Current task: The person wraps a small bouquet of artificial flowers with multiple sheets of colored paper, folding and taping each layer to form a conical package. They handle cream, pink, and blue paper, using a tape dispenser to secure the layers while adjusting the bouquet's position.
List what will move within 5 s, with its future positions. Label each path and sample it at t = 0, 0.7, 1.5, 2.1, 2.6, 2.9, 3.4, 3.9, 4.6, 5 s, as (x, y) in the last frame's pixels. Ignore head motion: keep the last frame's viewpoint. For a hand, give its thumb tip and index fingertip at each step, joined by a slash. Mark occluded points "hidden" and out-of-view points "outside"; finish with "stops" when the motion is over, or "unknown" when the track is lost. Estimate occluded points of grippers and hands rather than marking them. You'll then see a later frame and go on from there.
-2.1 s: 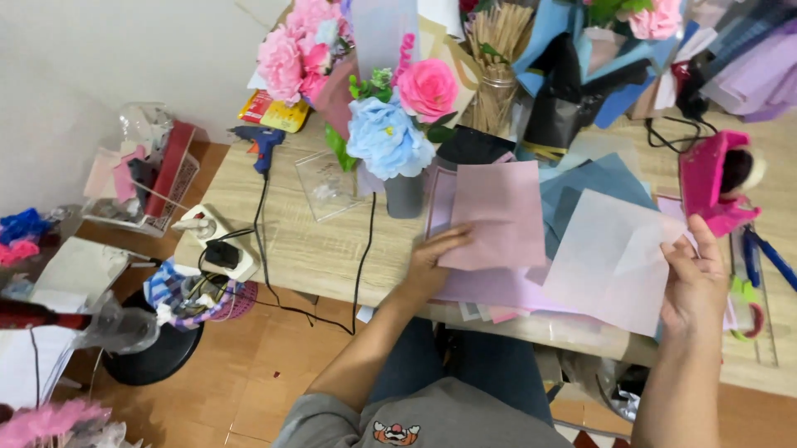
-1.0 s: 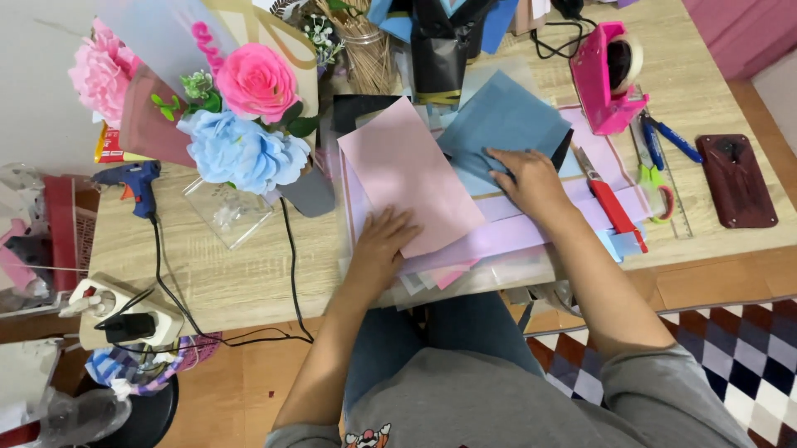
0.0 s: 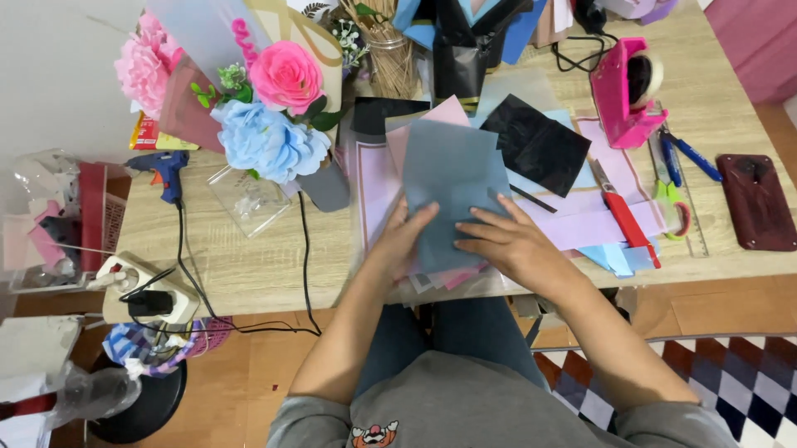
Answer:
folded blue-gray paper sheet: (448, 184) (428, 201) (408, 251) (402, 277) (382, 282) (366, 302) (378, 302) (383, 296) (391, 267) (378, 283)
flat blue-gray paper sheet: (496, 180) (366, 210) (426, 252) stops
left hand: (435, 203)/(420, 183) (373, 222)/(379, 208) (400, 254)/(397, 215) (440, 264)/(442, 246) (416, 245)/(428, 241) (402, 236)/(413, 260) (419, 256)/(416, 245) (420, 262)/(412, 234) (409, 256)/(399, 231) (410, 256)/(400, 235)
right hand: (474, 247)/(458, 245) (482, 202)/(494, 159) (472, 234)/(469, 220) (456, 257)/(449, 241) (443, 258)/(450, 235) (434, 263)/(436, 250) (445, 260)/(449, 268) (446, 260)/(442, 263) (449, 249)/(447, 240) (438, 254)/(438, 252)

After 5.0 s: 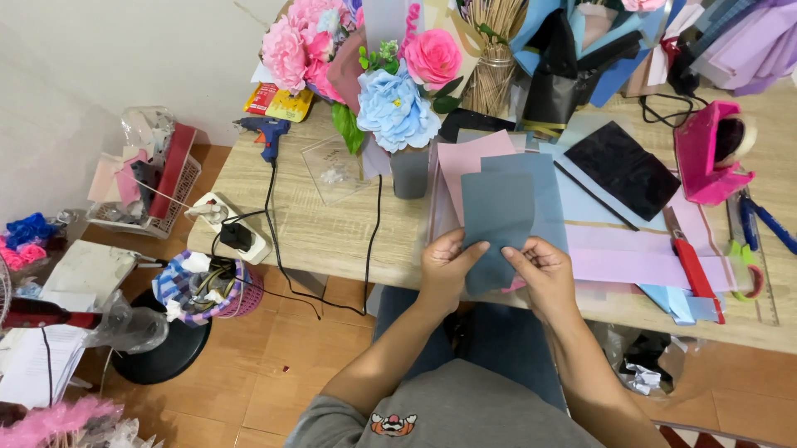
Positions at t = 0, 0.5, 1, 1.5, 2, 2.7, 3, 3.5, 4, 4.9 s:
folded blue-gray paper sheet: (497, 228) (488, 235) (489, 222) (495, 203) (522, 205) (489, 160) (484, 165) (492, 165) (487, 177) (491, 179)
small bouquet of pink and blue flowers: (408, 97) (408, 97) (408, 97) (408, 97) (404, 88) (429, 97) (436, 108) (437, 114) (437, 122) (459, 131)
left hand: (488, 243)/(481, 224) (483, 241)/(470, 206) (478, 244)/(467, 205) (420, 194)/(372, 175) (434, 157)/(380, 131) (464, 211)/(423, 156) (461, 206)/(428, 157) (471, 209)/(424, 164) (489, 214)/(424, 162) (485, 199)/(452, 172)
right hand: (508, 252)/(509, 250) (497, 257)/(497, 257) (492, 244)/(494, 243) (494, 224)/(498, 220) (527, 228)/(530, 225) (489, 176)/(493, 173) (486, 178)/(488, 176) (495, 174)/(497, 174) (489, 178)/(491, 176) (490, 189)/(496, 189)

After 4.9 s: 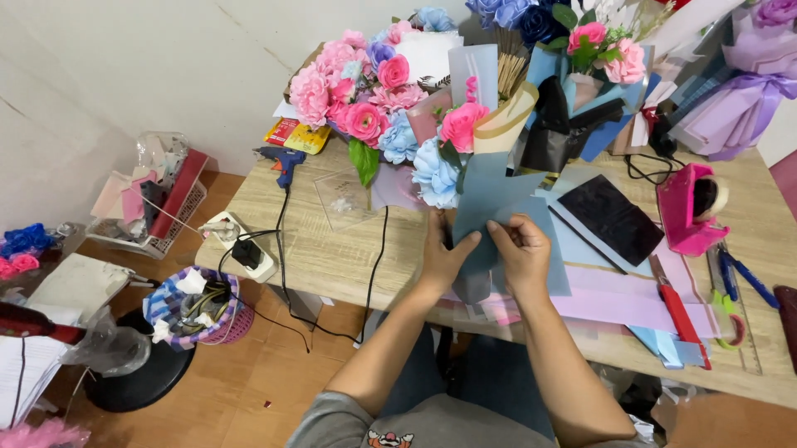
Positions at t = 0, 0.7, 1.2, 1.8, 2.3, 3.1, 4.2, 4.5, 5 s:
folded blue-gray paper sheet: (489, 214) (476, 246) (470, 266) (467, 250) (454, 259) (452, 258) (448, 253) stops
small bouquet of pink and blue flowers: (463, 168) (455, 192) (440, 229) (428, 217) (420, 220) (413, 226) stops
left hand: (483, 231)/(454, 206) (467, 252)/(448, 234) (466, 273)/(446, 272) (476, 300)/(464, 275) (441, 272)/(423, 257) (434, 269)/(433, 266) (433, 264)/(435, 255) (435, 266)/(438, 252) (444, 272)/(449, 258)
right hand: (488, 223)/(494, 223) (480, 254)/(491, 257) (472, 275)/(477, 280) (467, 272)/(468, 273) (461, 276)/(466, 280) (460, 268)/(463, 273) (457, 269)/(470, 267) (458, 269)/(465, 256) (461, 270)/(462, 252)

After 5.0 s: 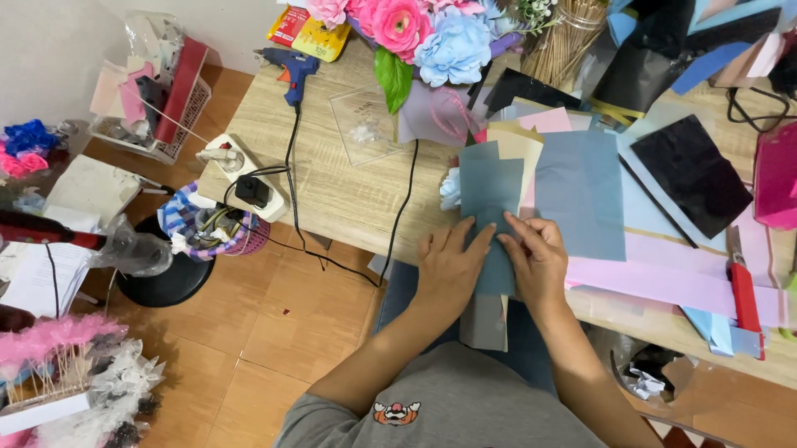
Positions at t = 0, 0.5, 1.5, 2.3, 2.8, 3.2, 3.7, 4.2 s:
small bouquet of pink and blue flowers: (456, 187) (451, 191) (450, 188) (450, 191) (449, 191) (502, 156) stops
pink tape dispenser: (777, 177) (777, 177) (777, 177) (777, 177) (777, 177) (777, 177) (777, 177) outside
left hand: (486, 240)/(494, 224) (485, 249)/(501, 229) (477, 258)/(502, 234) (477, 266)/(504, 235) (479, 262)/(507, 232) stops
right hand: (504, 234)/(509, 214) (502, 239)/(502, 202) (506, 147)/(511, 148) (452, 168)/(461, 152) (502, 216)/(527, 192) (506, 208)/(516, 190) (789, 209)/outside outside

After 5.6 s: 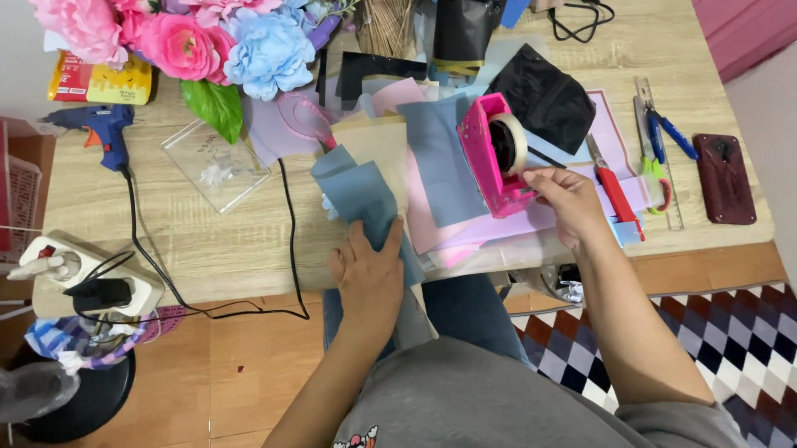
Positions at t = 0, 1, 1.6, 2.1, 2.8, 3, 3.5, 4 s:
pink tape dispenser: (497, 154) (498, 160) (493, 175) (492, 169) (485, 174) stops
right hand: (523, 175)/(523, 174) (537, 188)/(538, 190) (531, 210)/(529, 202) (517, 218)/(518, 203) (514, 220)/(518, 228) (515, 220)/(520, 227) (515, 235)/(521, 241) (419, 227)/(418, 223)

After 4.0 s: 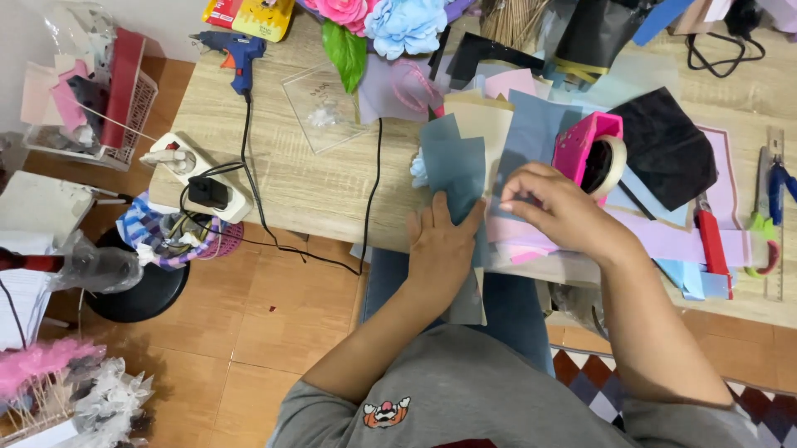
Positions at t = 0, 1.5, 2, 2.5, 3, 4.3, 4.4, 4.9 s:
right hand: (507, 209)/(506, 205) (473, 196)/(481, 182) (614, 183)/(620, 180) (610, 197)/(606, 206) (613, 191)/(604, 201) (610, 221)/(609, 226) (604, 226)/(602, 230) (594, 227)/(593, 240)

